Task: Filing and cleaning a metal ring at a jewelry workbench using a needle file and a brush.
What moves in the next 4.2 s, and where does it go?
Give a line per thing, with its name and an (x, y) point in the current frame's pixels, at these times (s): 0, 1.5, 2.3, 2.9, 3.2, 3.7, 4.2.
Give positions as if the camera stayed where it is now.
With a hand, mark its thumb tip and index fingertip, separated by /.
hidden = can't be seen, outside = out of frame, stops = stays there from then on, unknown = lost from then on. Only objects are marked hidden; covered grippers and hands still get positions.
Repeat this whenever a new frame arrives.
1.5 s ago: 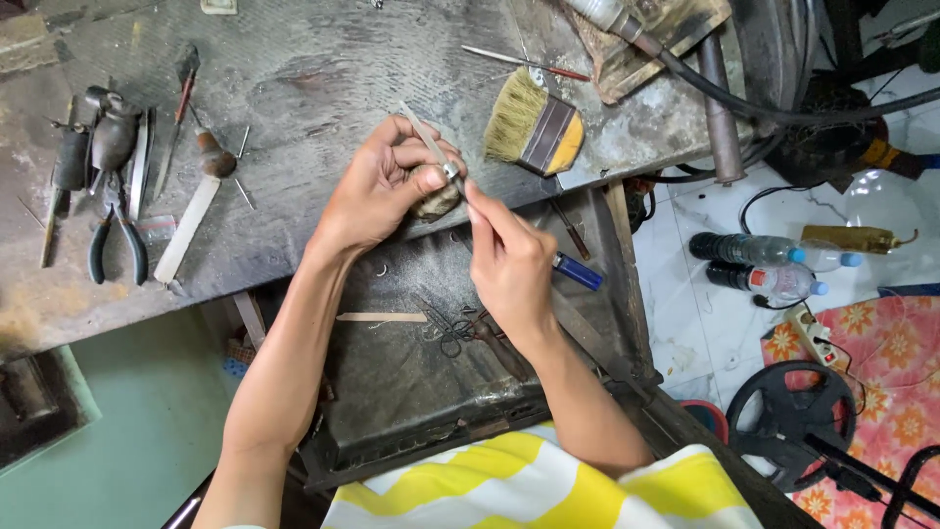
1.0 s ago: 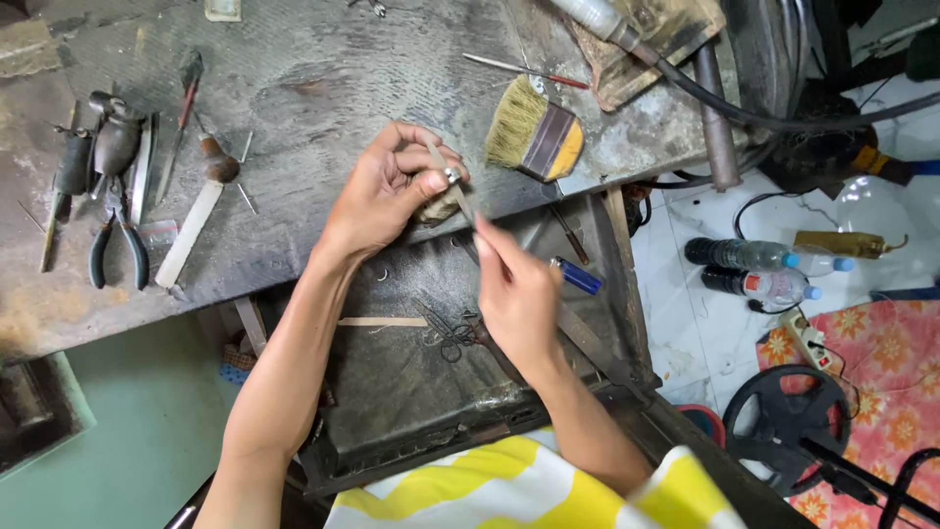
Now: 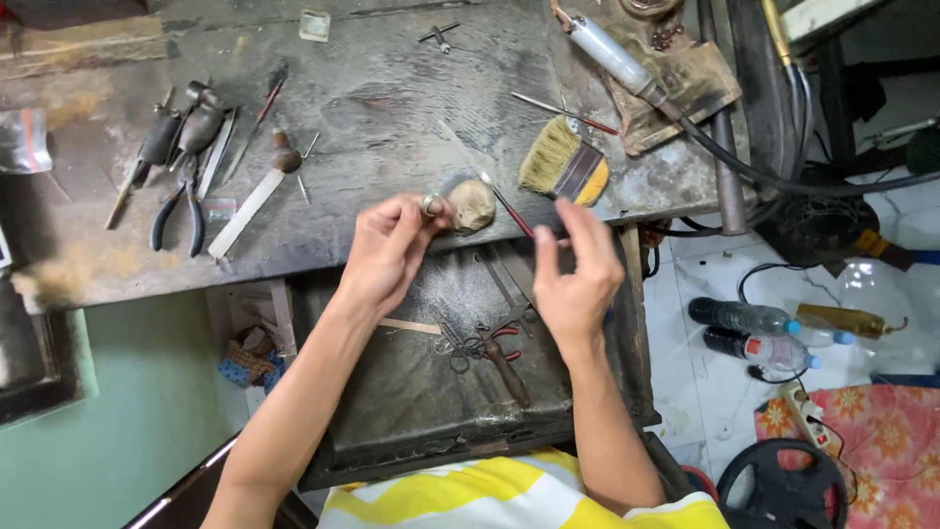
silver metal ring: (432, 206) hidden (433, 293) (485, 205) stops
needle file with red handle: (486, 179) (486, 179) (472, 166) (512, 219) (516, 226) (503, 225) (496, 200)
wide brush with yellow handle: (566, 165) (483, 329) (575, 164) stops
left hand: (419, 201)/(437, 217) (438, 311)/(458, 302) (425, 295)/(434, 298) (491, 208)/(483, 201) (488, 204)/(475, 195) (486, 209)/(463, 197) (487, 210)/(465, 201)
right hand: (544, 226)/(558, 202) (487, 337)/(509, 326) (502, 219)/(497, 206) (527, 249)/(523, 231) (533, 257)/(527, 246) (520, 254)/(507, 229) (516, 234)/(504, 209)

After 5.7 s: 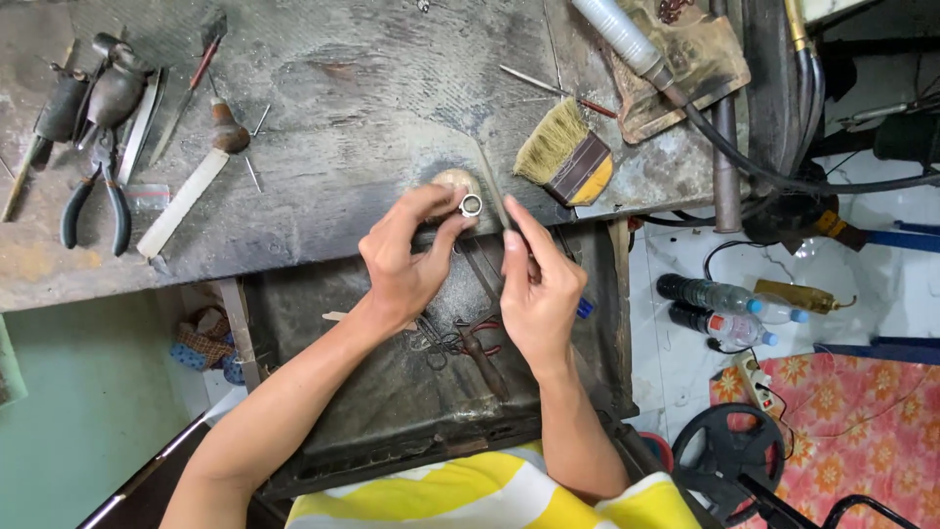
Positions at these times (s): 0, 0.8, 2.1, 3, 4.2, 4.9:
silver metal ring: (472, 206) (474, 209) (471, 210) (451, 234) (397, 337) (400, 319)
needle file with red handle: (498, 200) (493, 238) (483, 222) (475, 169) stops
wide brush with yellow handle: (566, 156) (566, 156) (566, 156) (566, 156) (519, 310) (532, 312)
left hand: (472, 213)/(452, 195) (477, 219)/(471, 199) (475, 217)/(466, 206) (457, 251)/(455, 217) (412, 353)/(393, 319) (410, 314)/(399, 284)
right hand: (516, 234)/(506, 202) (506, 263)/(500, 237) (507, 247)/(489, 222) (526, 209)/(521, 186) (524, 335)/(547, 334) (531, 332)/(541, 331)

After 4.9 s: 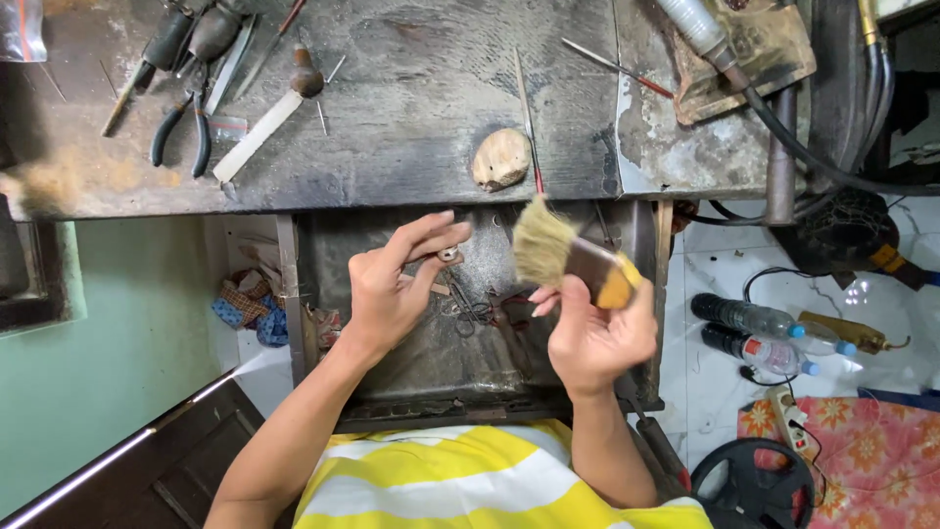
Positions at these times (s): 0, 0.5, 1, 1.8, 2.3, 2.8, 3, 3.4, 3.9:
silver metal ring: (448, 253) (447, 240) (447, 248) (449, 216) (531, 153) (528, 145) (529, 147) (530, 150) (526, 156)
needle file with red handle: (529, 123) (529, 123) (529, 123) (529, 123) (543, 212) (565, 182) (558, 191) (531, 173) (518, 150)
wide brush with yellow handle: (576, 259) (522, 242) (636, 170) (644, 150) stops
left hand: (457, 251)/(452, 217) (452, 244)/(454, 208) (452, 251)/(442, 221) (459, 233)/(454, 199) (536, 168)/(544, 146) (526, 161)/(542, 143) (528, 161)/(542, 144) (524, 162)/(540, 149) (524, 169)/(539, 154)
right hand: (573, 273)/(583, 276) (529, 263)/(544, 266) (631, 197)/(633, 200) (543, 206)/(556, 190) (545, 229)/(555, 202) (582, 221)/(575, 211) (577, 216)/(570, 199) (566, 200)/(549, 175) (558, 187)/(542, 157)

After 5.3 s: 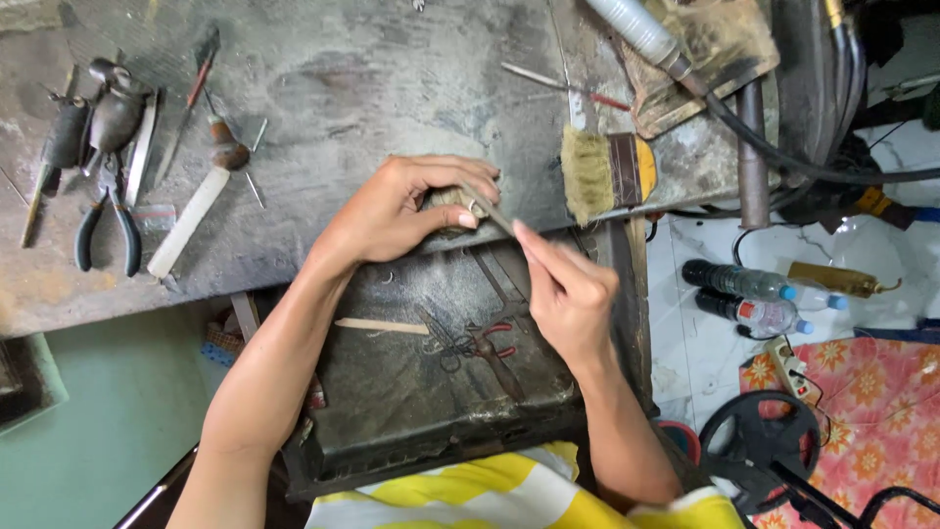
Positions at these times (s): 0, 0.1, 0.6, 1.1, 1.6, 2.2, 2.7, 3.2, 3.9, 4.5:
needle file with red handle: (496, 217) (473, 185) (477, 195) (500, 232) (495, 220) (485, 208) (497, 232) (491, 202) (508, 232) (481, 189)
right hand: (532, 251)/(512, 235) (517, 223)/(494, 207) (522, 239)/(502, 218) (532, 262)/(515, 246) (529, 254)/(510, 238) (523, 246)/(505, 225) (529, 268)/(513, 249) (522, 243)/(506, 223) (533, 266)/(519, 248) (520, 234)/(504, 209)

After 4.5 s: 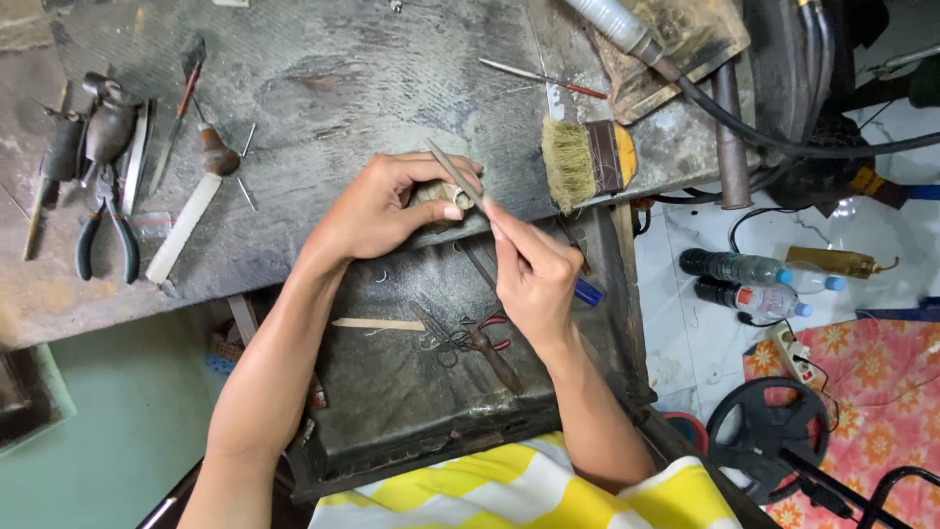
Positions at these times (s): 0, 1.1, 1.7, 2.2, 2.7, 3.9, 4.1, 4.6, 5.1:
needle file with red handle: (463, 182) (493, 231) (477, 212) (476, 205) (451, 181) (453, 182) (485, 222) (493, 224) (469, 191)
left hand: (461, 214)/(475, 194) (475, 230)/(474, 195) (469, 217)/(473, 191) stops
right hand: (504, 224)/(485, 201) (524, 262)/(509, 249) (508, 243)/(489, 226) (506, 233)/(487, 219) (496, 218)/(476, 200) (496, 219)/(476, 202) (517, 252)/(499, 240) (521, 250)/(503, 236) (503, 223)/(486, 206)

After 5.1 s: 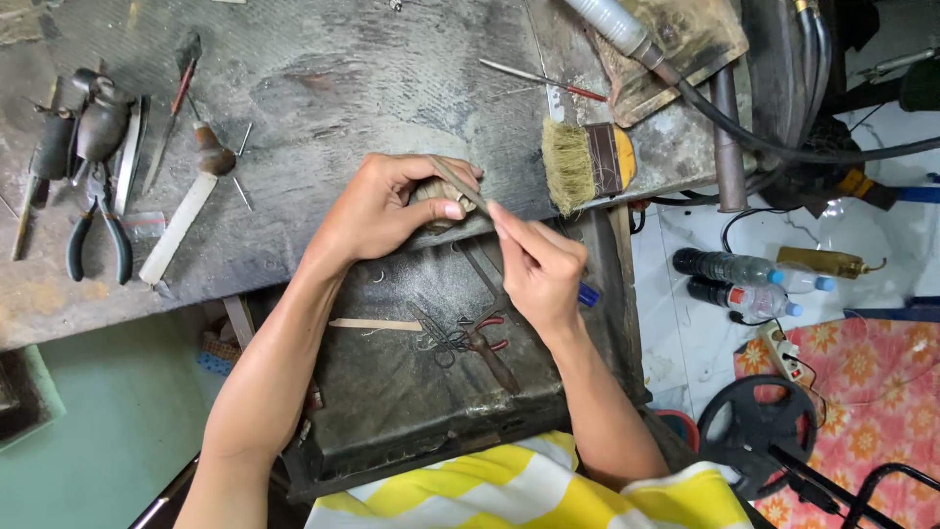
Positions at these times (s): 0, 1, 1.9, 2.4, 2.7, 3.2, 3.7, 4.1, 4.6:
needle file with red handle: (470, 193) (487, 221) (493, 228) (482, 211) (486, 226) (476, 209) (456, 180) (456, 180) (469, 200)
right hand: (503, 225)/(487, 208) (514, 252)/(499, 233) (518, 259)/(505, 245) (505, 240)/(490, 221) (510, 254)/(496, 237) (501, 243)/(488, 225) (490, 221)/(475, 204) (494, 218)/(478, 199) (498, 240)/(488, 222)

